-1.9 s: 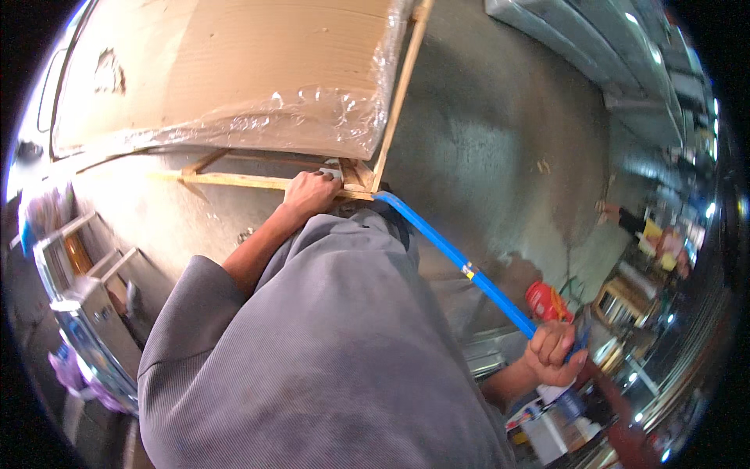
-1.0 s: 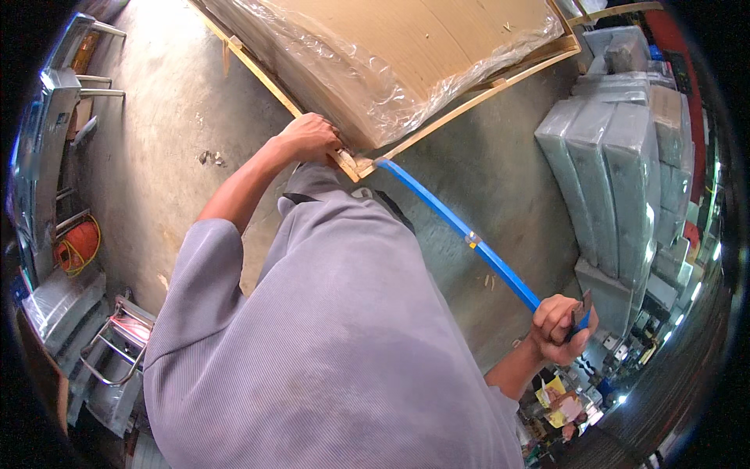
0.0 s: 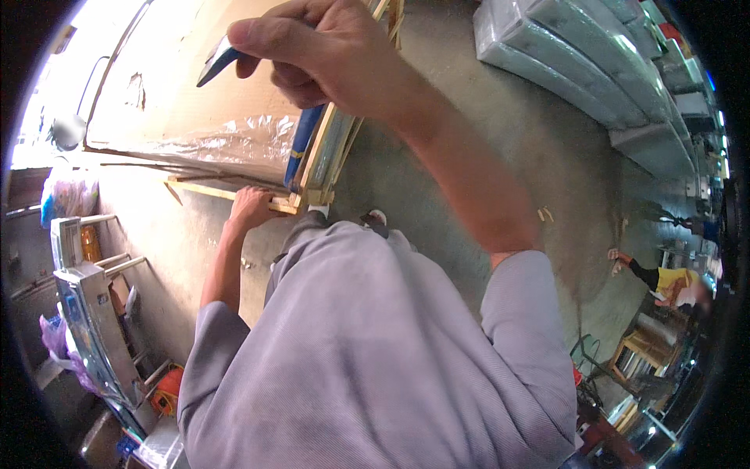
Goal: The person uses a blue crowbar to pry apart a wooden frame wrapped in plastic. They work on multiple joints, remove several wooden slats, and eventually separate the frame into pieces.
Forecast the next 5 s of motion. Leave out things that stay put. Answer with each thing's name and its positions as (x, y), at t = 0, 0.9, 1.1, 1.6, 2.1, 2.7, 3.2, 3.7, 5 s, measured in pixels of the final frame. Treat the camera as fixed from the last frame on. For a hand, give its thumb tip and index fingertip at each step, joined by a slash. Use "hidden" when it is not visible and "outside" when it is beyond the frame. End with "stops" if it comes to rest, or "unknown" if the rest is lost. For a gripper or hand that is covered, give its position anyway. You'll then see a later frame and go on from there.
blue crowbar: (300, 143) (295, 144) (343, 123) (257, 105) (385, 129) (331, 104) (400, 148) (397, 146) (351, 101)
left hand: (286, 214)/(273, 200) (291, 217)/(277, 204) (282, 211)/(278, 206) (283, 212)/(280, 210) (288, 225)/(280, 214) (287, 228)/(275, 216) (284, 229)/(272, 216) (286, 222)/(273, 209) (286, 228)/(276, 217)
right hand: (220, 39)/(250, 83) outside/(337, 25) outside/(394, 10) outside/(226, 2) (486, 37)/(443, 40) outside/(365, 2) (501, 88)/(470, 90) (521, 85)/(482, 82) (395, 5)/(375, 22)

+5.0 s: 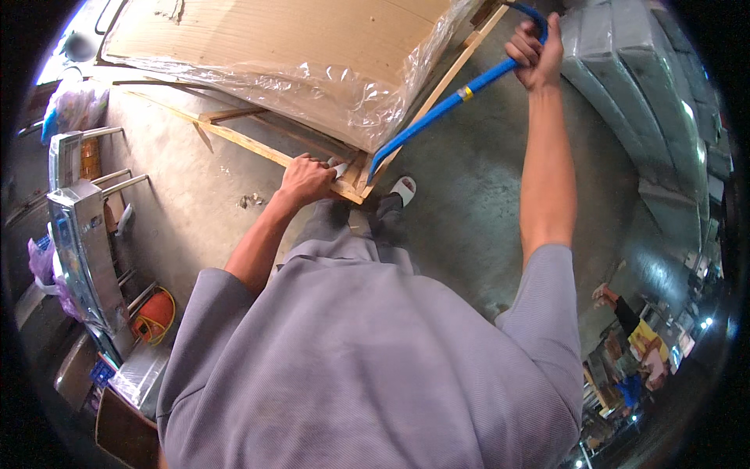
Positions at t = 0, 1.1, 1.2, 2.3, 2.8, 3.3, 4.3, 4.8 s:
blue crowbar: (465, 94) (482, 123) (474, 116) (476, 103) (468, 93) (500, 174) (447, 102) (500, 136)
left hand: (336, 197)/(326, 181) (339, 200)/(327, 181) (339, 200)/(327, 182) (346, 200)/(344, 170) (461, 117)/(440, 125) (481, 185)/(458, 176) (427, 128)/(409, 123) (474, 151)/(461, 150)
right hand: (555, 20)/(530, 28) (626, 72)/(590, 84) (614, 43)/(578, 59) (585, 50)/(557, 49) (585, 29)/(553, 43) (616, 191)/(589, 185) outside (620, 113)/(588, 115)

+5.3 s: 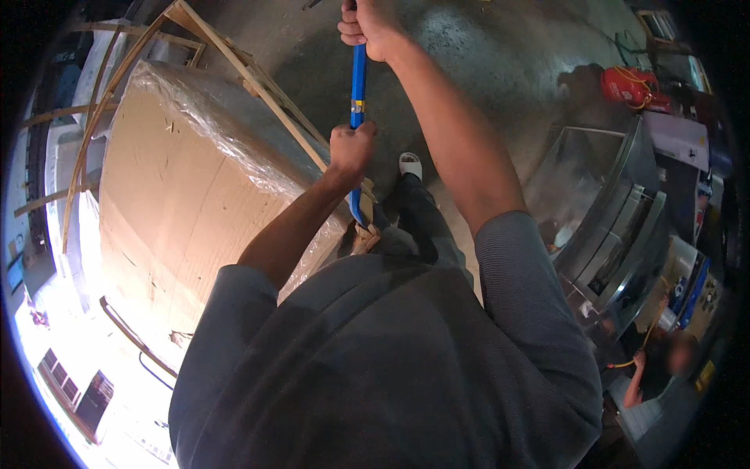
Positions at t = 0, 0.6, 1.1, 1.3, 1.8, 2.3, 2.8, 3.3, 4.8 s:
blue crowbar: (357, 106) (374, 102) (336, 144) (305, 195) (285, 325) (284, 248) (320, 312) (328, 334) (377, 211)
left hand: (369, 127)/(367, 144) (380, 124)/(375, 138) (353, 154)/(352, 172) (332, 180)/(330, 197) (305, 291)/(308, 291) (330, 203)/(323, 218) (369, 239)/(359, 244) (392, 270)/(377, 269) (395, 190)/(384, 202)
right hand: outside/(357, 8) outside/(387, 18) outside/(308, 16) (118, 129)/(146, 92) (236, 419)/(237, 396) (93, 255)/(146, 246) (172, 430)/(245, 382) outside/(268, 446) (397, 55)/(367, 149)

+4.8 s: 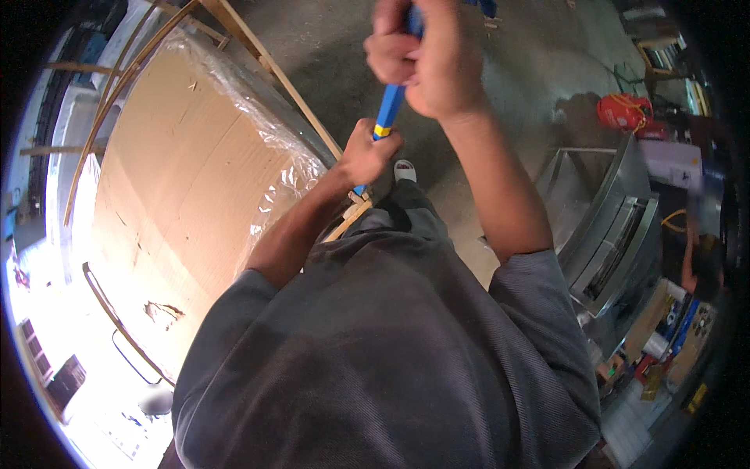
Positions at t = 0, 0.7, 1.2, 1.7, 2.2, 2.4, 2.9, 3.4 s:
blue crowbar: (382, 129) (150, 241) (276, 275) (287, 124) (307, 64) (161, 228) (274, 253) (285, 141)
left hand: (398, 140)/(386, 154) (312, 212)/(315, 209) (292, 255)/(301, 249) (356, 149)/(350, 162) (356, 172)/(357, 168) (157, 278)/(149, 228) (180, 330)/(193, 326) (221, 42)/(239, 15)
right hand: outside/(387, 28) (161, 312)/(164, 284) (230, 338)/(227, 330) (195, 129)/(201, 129) (249, 106)/(250, 109) (149, 258)/(163, 237) (243, 294)/(243, 278) (271, 177)/(287, 174)

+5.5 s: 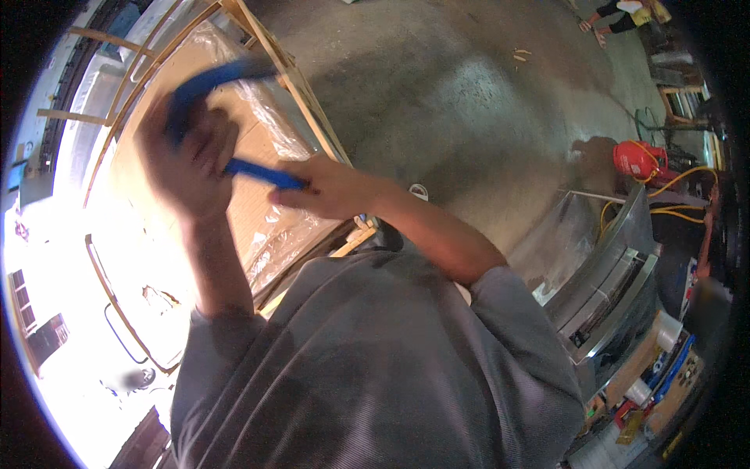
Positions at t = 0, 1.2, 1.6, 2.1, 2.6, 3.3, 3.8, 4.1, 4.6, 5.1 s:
blue crowbar: (287, 182) (298, 126) (252, 154) (257, 278) (282, 268) (401, 194) (254, 278) (281, 293) (268, 223) (265, 223)
left hand: (176, 118)/(205, 106) (238, 10)/(264, 28) (160, 97)/(178, 105) (162, 337)/(168, 325) (173, 330)/(171, 281) (545, 84)/(515, 82) (177, 333)/(191, 329) (226, 339)/(236, 337) (139, 280)/(154, 234) (139, 275)/(165, 257)
right hand: (276, 204)/(290, 198) (288, 133)/(305, 146) (241, 168)/(266, 169) (270, 283)/(271, 269) (287, 274)/(287, 254) (393, 163)/(386, 150) (263, 287)/(271, 270) (288, 298)/(288, 284) (280, 244)/(287, 233) (273, 244)/(280, 231)

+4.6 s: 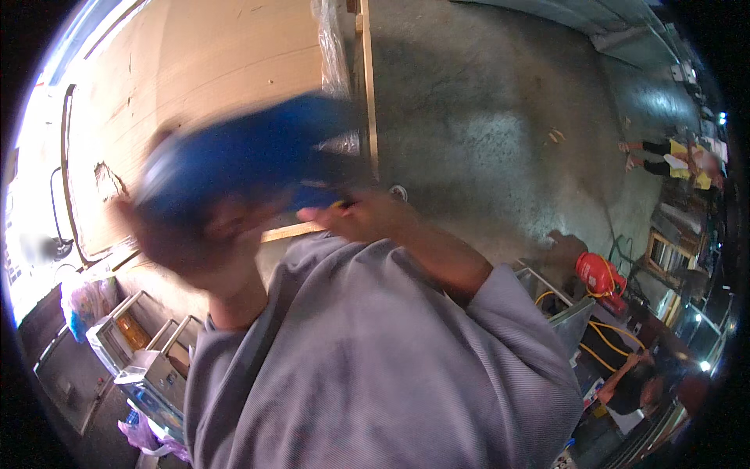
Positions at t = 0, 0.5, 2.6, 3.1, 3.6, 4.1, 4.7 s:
blue crowbar: (328, 200) (311, 191) (281, 180) (283, 184) (265, 244) (257, 249) (337, 164)
left hand: (120, 206)/(182, 150) (118, 190)/(171, 181) (92, 189)/(153, 171) (94, 193)/(155, 178) (146, 312)/(173, 293) (153, 302)/(182, 305) (124, 9)/(256, 49)
right hand: (305, 216)/(314, 204) (293, 209)/(303, 196) (260, 193)/(278, 182) (263, 198)/(279, 184) (261, 260)/(277, 233) (260, 268)/(270, 243) (298, 147)/(309, 147)

